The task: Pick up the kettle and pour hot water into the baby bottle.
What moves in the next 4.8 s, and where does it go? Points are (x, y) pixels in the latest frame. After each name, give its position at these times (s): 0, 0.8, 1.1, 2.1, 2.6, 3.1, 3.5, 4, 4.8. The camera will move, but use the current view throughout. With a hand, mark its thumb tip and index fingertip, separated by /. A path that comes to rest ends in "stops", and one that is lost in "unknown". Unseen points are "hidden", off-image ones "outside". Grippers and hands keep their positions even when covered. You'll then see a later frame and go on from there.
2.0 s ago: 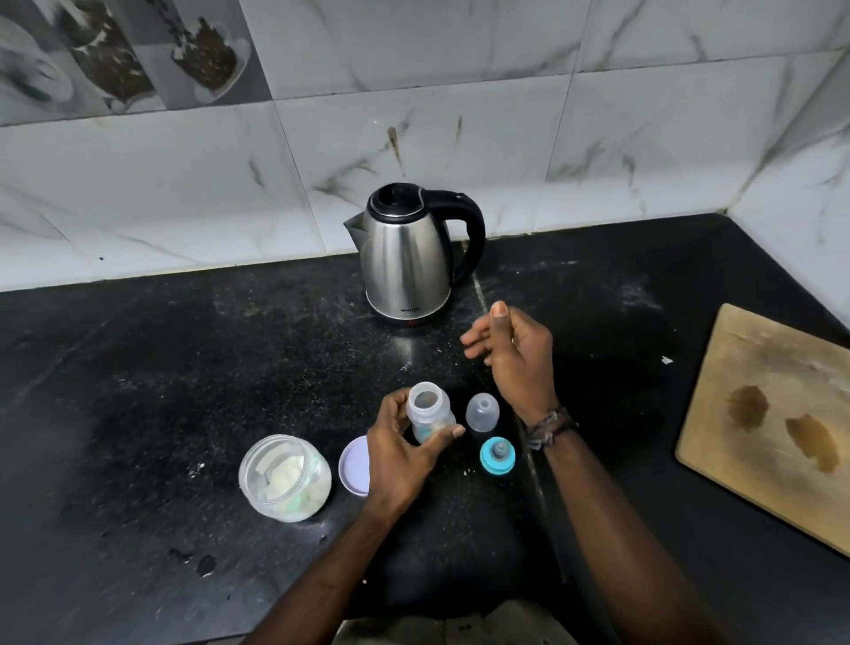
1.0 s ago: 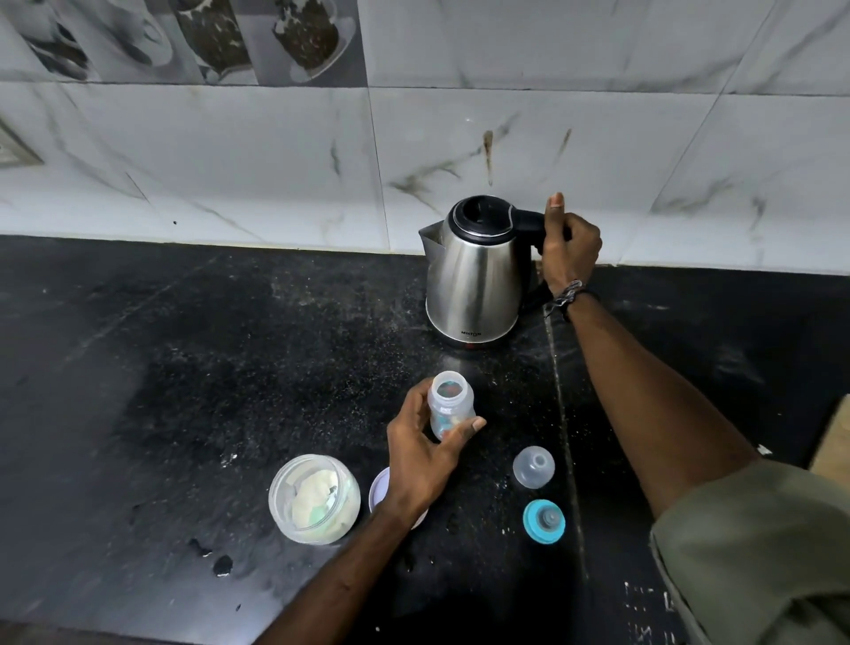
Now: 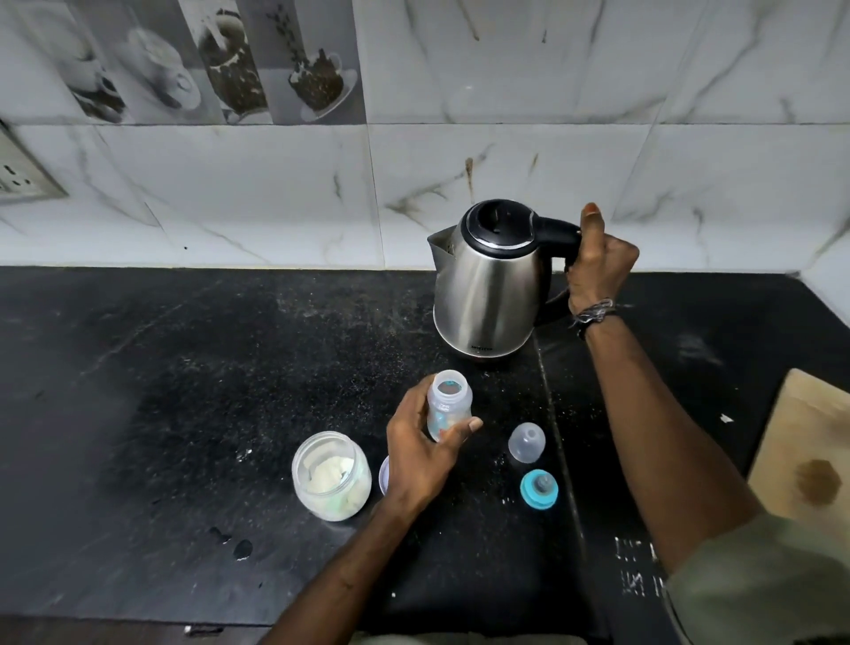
steel electric kettle with black handle: (491, 283) (551, 361) (560, 391) (575, 420) (579, 425) (577, 420) (572, 422) stops
clear patterned baby bottle: (449, 406) (453, 448) (454, 459) (455, 471) (456, 471) stops
left hand: (475, 414)/(441, 376) (482, 468)/(448, 416) (483, 479)/(450, 426) (483, 489)/(449, 428) (484, 490)/(451, 430) (482, 498)/(449, 437) stops
right hand: (585, 205)/(581, 264) (666, 217)/(706, 288) (659, 252)/(700, 306) (648, 267)/(690, 309) (637, 266)/(669, 310) (622, 277)/(641, 310) (613, 279)/(640, 312) (610, 279)/(644, 315) (604, 277)/(631, 314)

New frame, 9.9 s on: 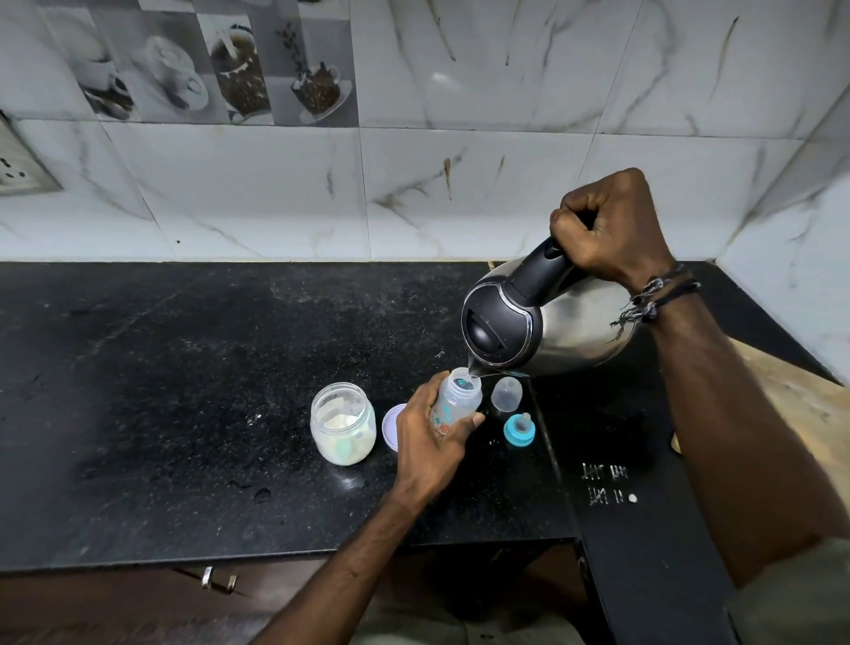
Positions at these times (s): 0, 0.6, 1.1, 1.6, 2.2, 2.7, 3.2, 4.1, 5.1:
steel electric kettle with black handle: (545, 318) (543, 317) (543, 318) (545, 319) (546, 320) (554, 324) (555, 317) (478, 244) (458, 247)
clear patterned baby bottle: (457, 400) (457, 401) (456, 402) (457, 402) (458, 403) (461, 402) (462, 392) (462, 358) (454, 348)
left hand: (480, 411)/(450, 372) (479, 412)/(451, 373) (479, 412)/(451, 373) (478, 414)/(449, 374) (481, 414)/(450, 375) (483, 413)/(458, 374) (483, 406)/(460, 372) (478, 367)/(457, 338) (469, 355)/(446, 332)
right hand: (560, 213)/(575, 239) (559, 212)/(573, 237) (558, 214)/(585, 238) (559, 214)/(587, 238) (562, 216)/(588, 239) (588, 225)/(609, 255) (615, 228)/(633, 252) (541, 192)/(544, 217) (517, 210)/(512, 229)

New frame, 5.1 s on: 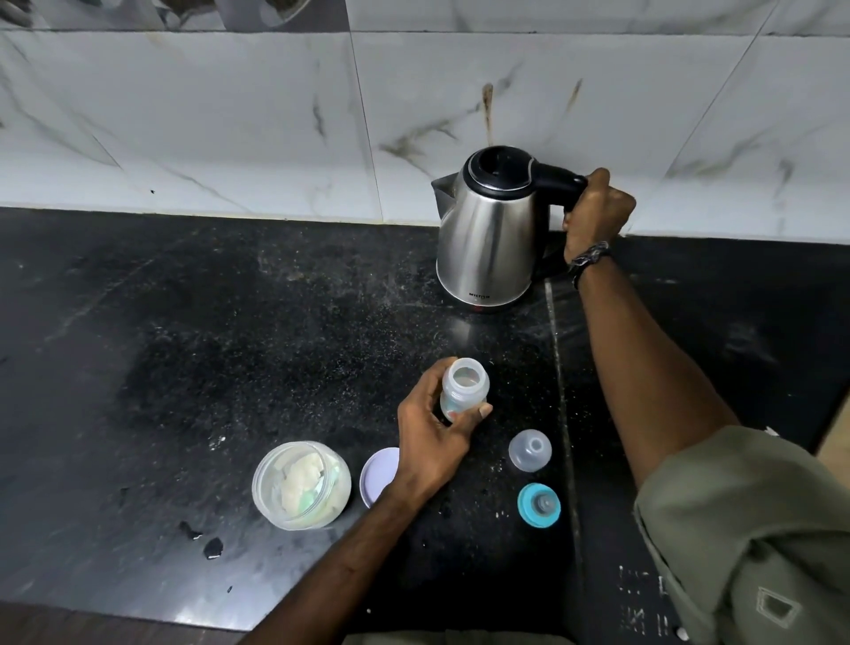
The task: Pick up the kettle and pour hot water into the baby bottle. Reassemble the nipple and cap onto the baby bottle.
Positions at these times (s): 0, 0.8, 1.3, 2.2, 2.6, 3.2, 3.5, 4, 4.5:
steel electric kettle with black handle: (489, 233) (485, 253) stops
clear patterned baby bottle: (464, 388) (466, 429) (457, 466) (463, 494) (464, 517) (463, 530) (462, 524) (454, 521) (451, 523)
bottle nipple with turquoise ring: (539, 504) (539, 504) (529, 507) (514, 476) (491, 483) (494, 503) (486, 493) (482, 493) (478, 493)
left hand: (483, 403)/(455, 364) (489, 448)/(459, 399) (483, 490)/(454, 438) (488, 520)/(461, 457) (493, 534)/(480, 470) (483, 531)/(483, 477) (494, 537)/(479, 474) (475, 528)/(478, 474) (473, 528)/(475, 473)
right hand: (589, 176)/(576, 206) (631, 302)/(619, 295) (512, 488)/(549, 473) (499, 524)/(519, 451) (488, 530)/(492, 437) (430, 558)/(526, 429) (485, 548)/(514, 424) (441, 549)/(542, 422) (438, 523)/(554, 422)

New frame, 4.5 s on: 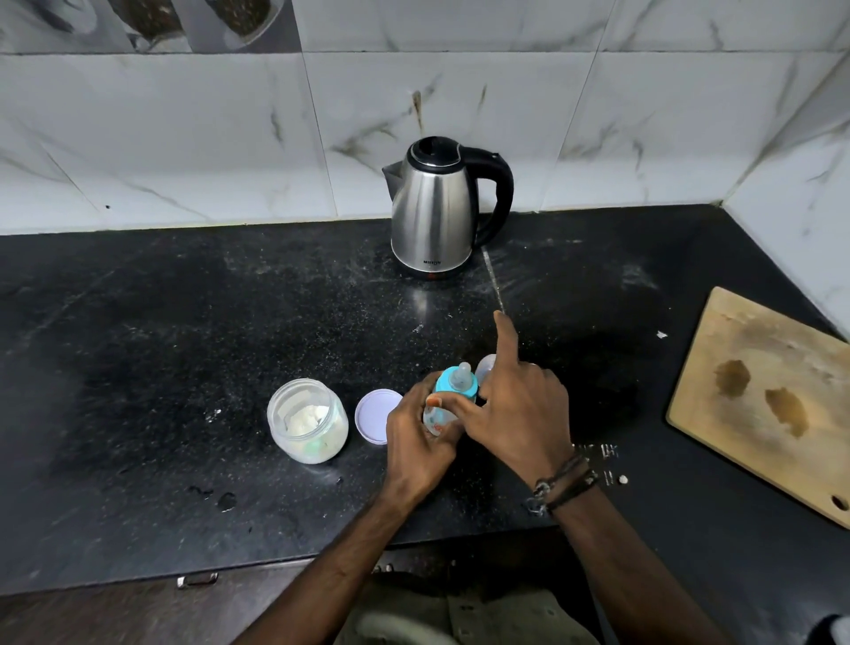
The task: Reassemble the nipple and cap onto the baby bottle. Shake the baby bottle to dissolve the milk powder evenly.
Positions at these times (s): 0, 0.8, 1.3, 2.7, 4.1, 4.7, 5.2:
clear patterned baby bottle: (440, 416) (440, 412) (445, 416) (434, 398) (443, 399) (443, 399) (454, 392)
bottle nipple with turquoise ring: (457, 382) (453, 377) (455, 381) (443, 370) (453, 376) (455, 376) (472, 360)
clear dome bottle cap: (486, 367) hidden hidden (492, 349) (458, 362) (461, 358) (481, 343)
left hand: (457, 419)/(452, 372) (455, 401)/(443, 370) (457, 417)/(453, 370) (456, 398)/(439, 356) (456, 402)/(453, 356) (449, 402)/(440, 357) (474, 411)/(442, 360)
right hand: (432, 396)/(503, 305) (446, 403)/(471, 340) (447, 407)/(463, 334) (485, 364)/(497, 329) (463, 389)/(451, 334) (440, 404)/(449, 357) (453, 389)/(466, 358)

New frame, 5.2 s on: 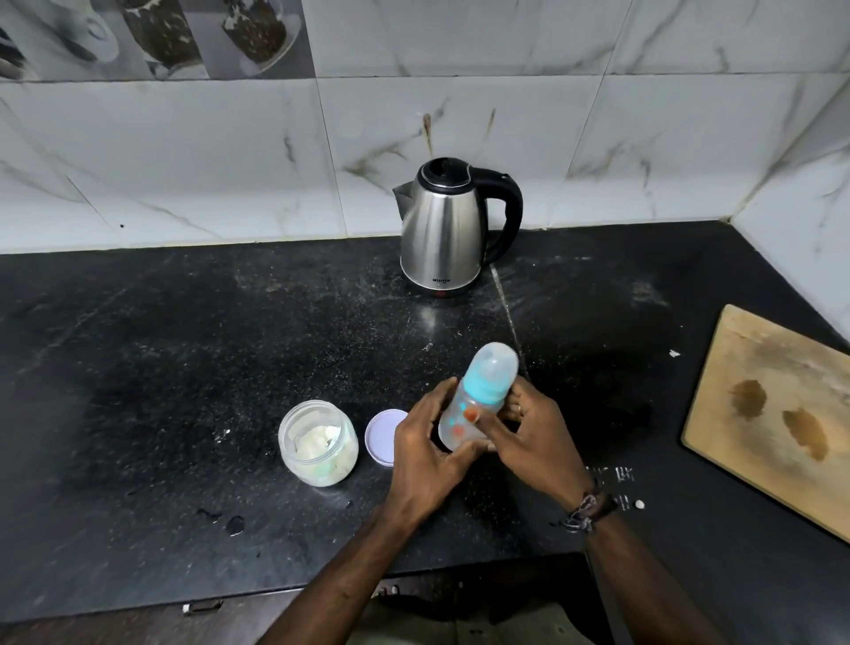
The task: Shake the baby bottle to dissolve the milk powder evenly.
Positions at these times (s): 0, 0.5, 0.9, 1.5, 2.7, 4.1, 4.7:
clear patterned baby bottle: (467, 415) (481, 407) (501, 390) (504, 384) (525, 360) (488, 408) (496, 405)
bottle nipple with turquoise ring: (486, 383) (516, 357) (545, 344) (538, 342) (557, 324) (512, 347) (521, 341)
clear dome bottle cap: (494, 364) (528, 342) (561, 331) (553, 330) (567, 316) (521, 326) (530, 318)
left hand: (487, 435)/(455, 381) (483, 442)/(481, 431) (470, 442)/(478, 439) stops
right hand: (466, 412)/(479, 379) (507, 381)/(482, 380) (540, 362)/(510, 359) (543, 366)/(498, 359) (561, 341)/(513, 343) (510, 377)/(487, 368) (515, 368)/(496, 362)

